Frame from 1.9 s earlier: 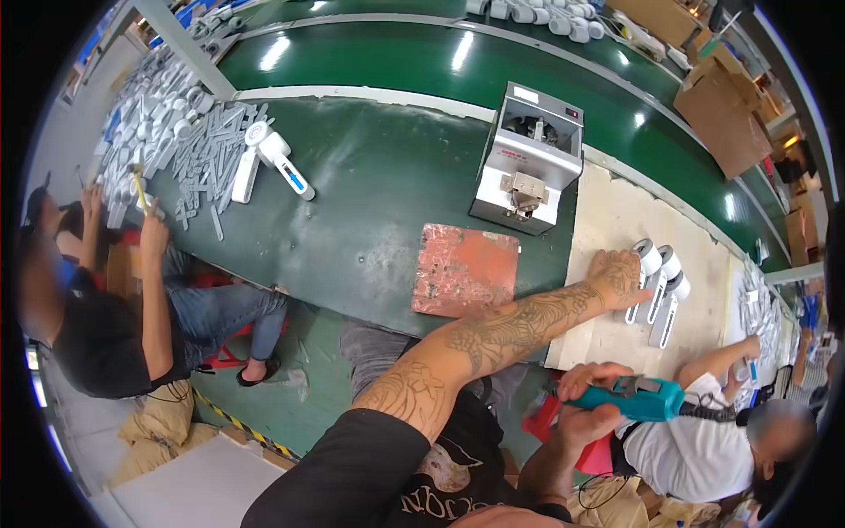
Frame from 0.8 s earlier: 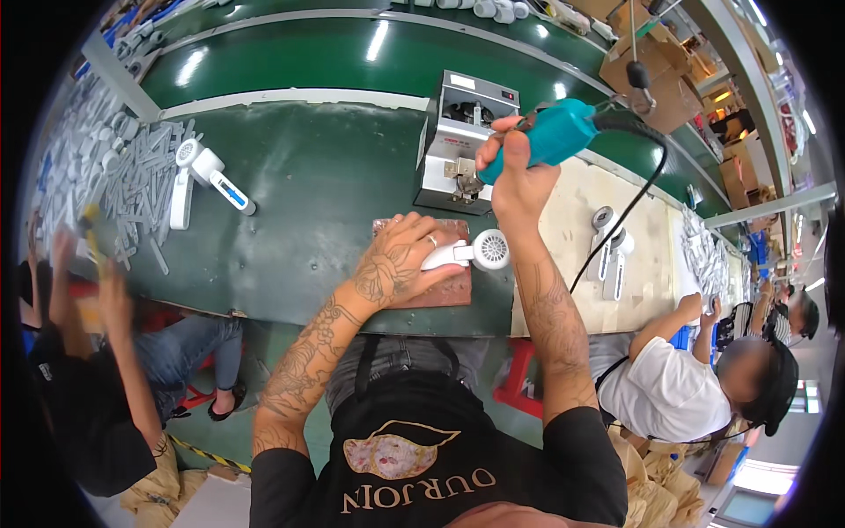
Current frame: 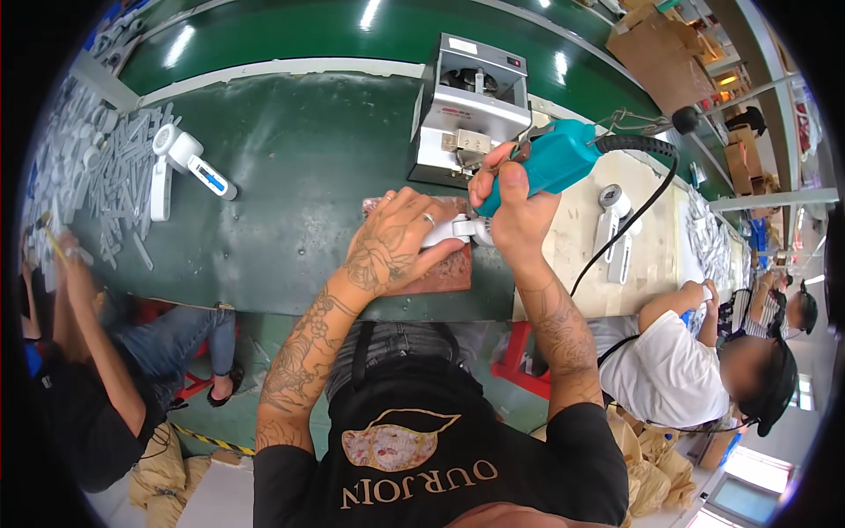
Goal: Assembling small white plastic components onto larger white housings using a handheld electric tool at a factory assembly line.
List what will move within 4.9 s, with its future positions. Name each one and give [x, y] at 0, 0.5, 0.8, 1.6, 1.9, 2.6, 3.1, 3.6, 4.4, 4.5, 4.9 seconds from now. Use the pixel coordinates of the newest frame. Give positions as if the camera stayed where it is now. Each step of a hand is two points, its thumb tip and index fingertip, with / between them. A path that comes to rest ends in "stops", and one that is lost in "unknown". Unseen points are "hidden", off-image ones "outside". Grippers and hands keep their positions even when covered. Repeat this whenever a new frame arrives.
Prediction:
teal electric screwdriver: [544, 164] [560, 180] [570, 125] [572, 195] [558, 203] [629, 329] [598, 304] [589, 334] [603, 258] [598, 251] [588, 235]
white handheld fan housing: [457, 231] [460, 241] [464, 232] [475, 237] [474, 234] [367, 224] [297, 180] [297, 180] hidden hidden hidden
white handheld fan housing: [609, 219] [609, 219] [609, 219] [609, 219] [609, 219] [609, 219] [609, 219] [613, 222] [475, 254] stops
left hand: [457, 245]/[452, 212] [476, 249]/[469, 215] [459, 244]/[457, 212] [455, 242]/[463, 214] [456, 242]/[462, 214] [358, 239]/[346, 210] [421, 179]/[415, 146] [616, 237]/[603, 206] [468, 263]/[460, 240] stops
right hand: [518, 164]/[497, 160] [527, 179]/[518, 176] [533, 113]/[520, 108] [540, 195]/[513, 179] [516, 210]/[506, 202] [626, 349]/[584, 301] [582, 328]/[547, 288] [565, 351]/[553, 315] [600, 281]/[547, 224] [597, 271]/[547, 213] [580, 254]/[532, 202]

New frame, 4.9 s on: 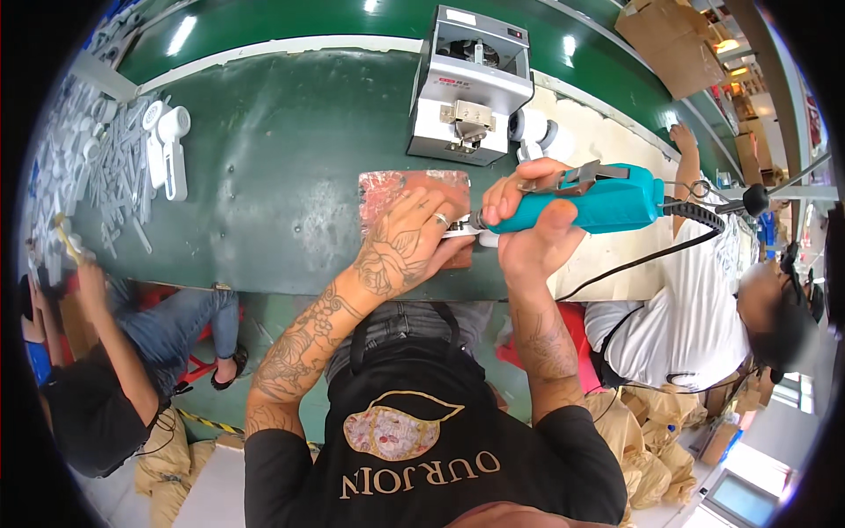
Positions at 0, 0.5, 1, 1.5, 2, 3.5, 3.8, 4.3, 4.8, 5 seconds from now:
teal electric screwdriver: [584, 202] [584, 200] [595, 185] [549, 77] [571, 124] [563, 106] [574, 167] [559, 176] [551, 166] [637, 260]
white handheld fan housing: [463, 230] [466, 235] [470, 226] [462, 205] [462, 205] [460, 205] [459, 206] [460, 212] [448, 209] [462, 238]
left hand: [463, 238]/[455, 213] [463, 243]/[449, 227] [470, 232]/[462, 206] [459, 225]/[458, 188] [462, 223]/[458, 185] [445, 213]/[449, 191] [448, 225]/[458, 187] [442, 230]/[457, 189] [444, 223]/[449, 189] [432, 255]/[444, 235]
right hand: [574, 221]/[522, 168] [563, 217]/[515, 160] [588, 196]/[528, 140] [510, 65]/[493, 70] [532, 114]/[503, 112] [520, 89]/[500, 96] [544, 171]/[511, 148] [526, 178]/[501, 164] [514, 170]/[495, 165] [644, 276]/[588, 235]

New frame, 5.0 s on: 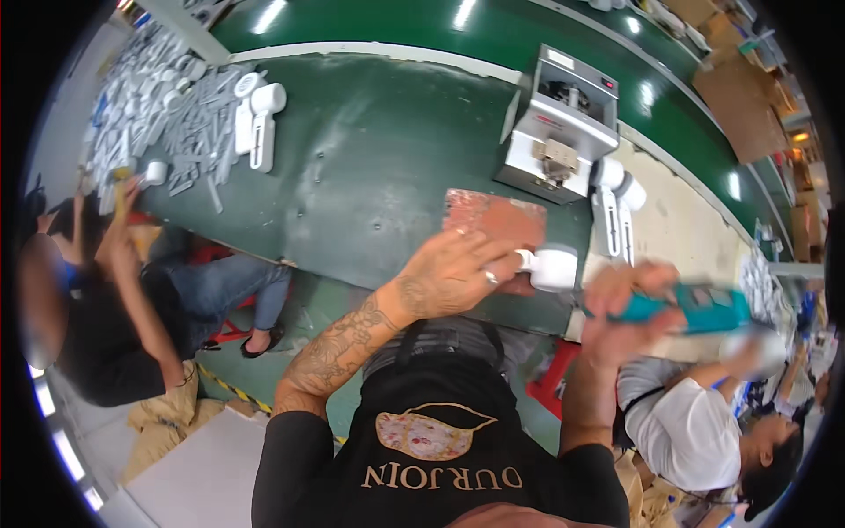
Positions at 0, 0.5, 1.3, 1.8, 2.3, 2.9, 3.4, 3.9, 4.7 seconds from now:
teal electric screwdriver: [680, 309] [654, 347] [653, 348] [670, 298] [623, 127] [627, 181] [612, 178] [638, 135] [633, 211]
white handheld fan housing: [527, 264] [295, 122] [295, 122] [295, 122] hidden hidden hidden hidden hidden
white handheld fan housing: [606, 203] [606, 203] [566, 228] [533, 247] [528, 233] [528, 232] [529, 232] [532, 235] [524, 234]
left hand: [495, 276]/[510, 259] [389, 139]/[380, 116] [547, 256]/[566, 229] [519, 253]/[518, 238] [524, 247]/[513, 217] [521, 247]/[515, 212] [524, 246]/[529, 210] [502, 246]/[528, 211] [506, 234]/[527, 213]
right hand: [684, 325]/[640, 280] [628, 363]/[614, 318] [633, 368]/[613, 315] [669, 313]/[628, 252] [591, 109]/[577, 109] [593, 170]/[577, 158] [571, 169]/[564, 174] [607, 117]/[587, 111] [600, 206]/[576, 185]

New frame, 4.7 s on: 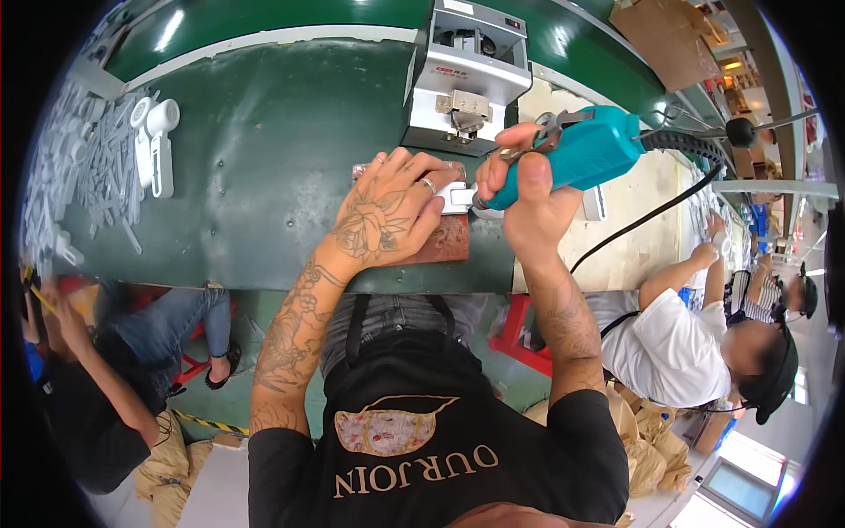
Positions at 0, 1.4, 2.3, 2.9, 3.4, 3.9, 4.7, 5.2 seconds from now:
teal electric screwdriver: [570, 157] [610, 283] [634, 231] [543, 69] [566, 126] [548, 124] [579, 129] [564, 161]
white handheld fan housing: [453, 198] [179, 151] stops
white handheld fan housing: [564, 168] [564, 168] [467, 210] [458, 194] stops
left hand: [433, 202]/[453, 176] [533, 188]/[507, 161] [450, 210]/[447, 191] [449, 210]/[452, 176] [449, 212]/[450, 177] [450, 209]/[448, 173] [439, 196]/[453, 171] [439, 199]/[454, 171]
right hand: [532, 156]/[501, 138] [611, 312]/[559, 251] [651, 253]/[567, 191] [513, 62]/[490, 72] [538, 126]/[500, 118] [517, 121]/[493, 126] [550, 118]/[504, 108] [544, 164]/[503, 144]

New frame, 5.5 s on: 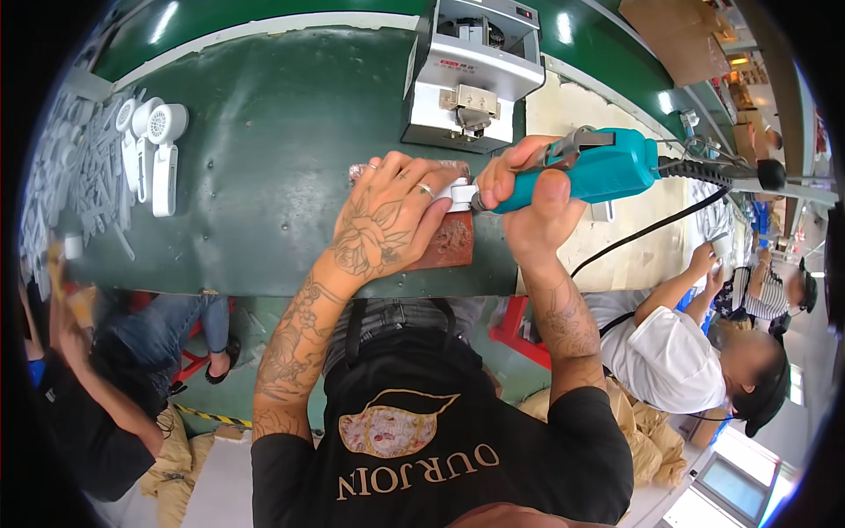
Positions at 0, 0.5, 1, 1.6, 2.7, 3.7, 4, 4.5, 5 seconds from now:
teal electric screwdriver: [578, 170] [551, 143] [579, 272] [615, 298] [592, 207] [592, 199] [621, 142] [567, 75] [580, 126]
white handheld fan housing: [457, 195] [444, 195] [207, 142] [228, 123] stops
white handheld fan housing: [602, 209] [602, 209] [602, 209] [605, 168] [461, 220] [462, 219] [469, 213] [466, 197] [463, 196]
left hand: [442, 203]/[456, 171] [442, 204]/[450, 171] [223, 155]/[201, 129] [607, 198]/[592, 164] [456, 223]/[456, 192] [460, 221]/[456, 200] [456, 208]/[452, 180] [459, 211]/[462, 171] [459, 212]/[457, 171]
right hand: [558, 179]/[514, 156] [503, 158]/[491, 153] [560, 307]/[534, 259] [603, 325]/[561, 276] [595, 234]/[529, 156] [577, 219]/[522, 145] [619, 153]/[544, 93] [524, 60]/[504, 60] [542, 120]/[514, 104]

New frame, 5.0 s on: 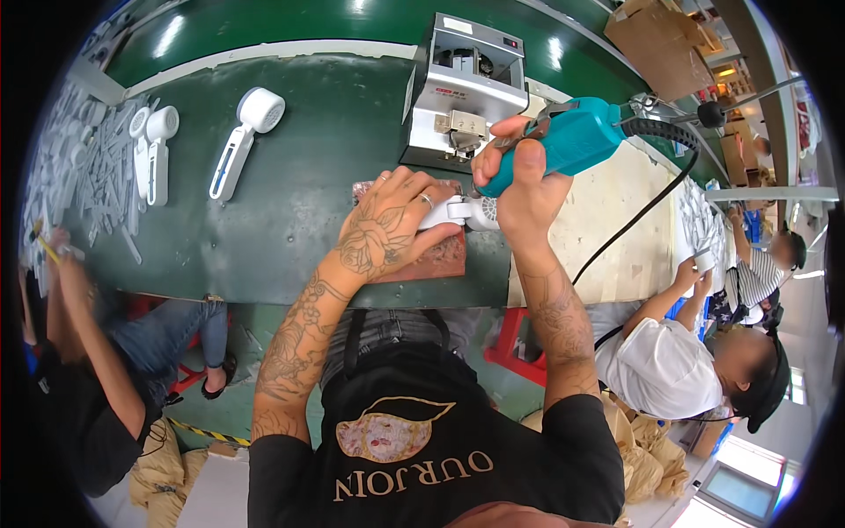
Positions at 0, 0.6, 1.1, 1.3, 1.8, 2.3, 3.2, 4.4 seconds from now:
teal electric screwdriver: [557, 145] [541, 138] [546, 97] [560, 122] [559, 174] [548, 173] [614, 317] [630, 196]
white handheld fan housing: [456, 211] [454, 209] [458, 214] [456, 212] [453, 214] [455, 208] [197, 138] [197, 138]
white handheld fan housing: hidden hidden [578, 213] [578, 213] [578, 213] [578, 213] [578, 213] [475, 221]
left hand: [453, 229]/[451, 191] [454, 226]/[448, 190] [445, 216]/[452, 190] [442, 214]/[449, 190] [443, 215]/[450, 191] [443, 214]/[450, 187] [269, 133]/[255, 114] [453, 224]/[444, 207]
right hand: [523, 142]/[500, 129] [507, 136]/[488, 139] [511, 89]/[496, 94] [530, 109]/[502, 109] [534, 177]/[500, 160] [509, 185]/[489, 176] [604, 339]/[566, 295] [634, 206]/[570, 150]

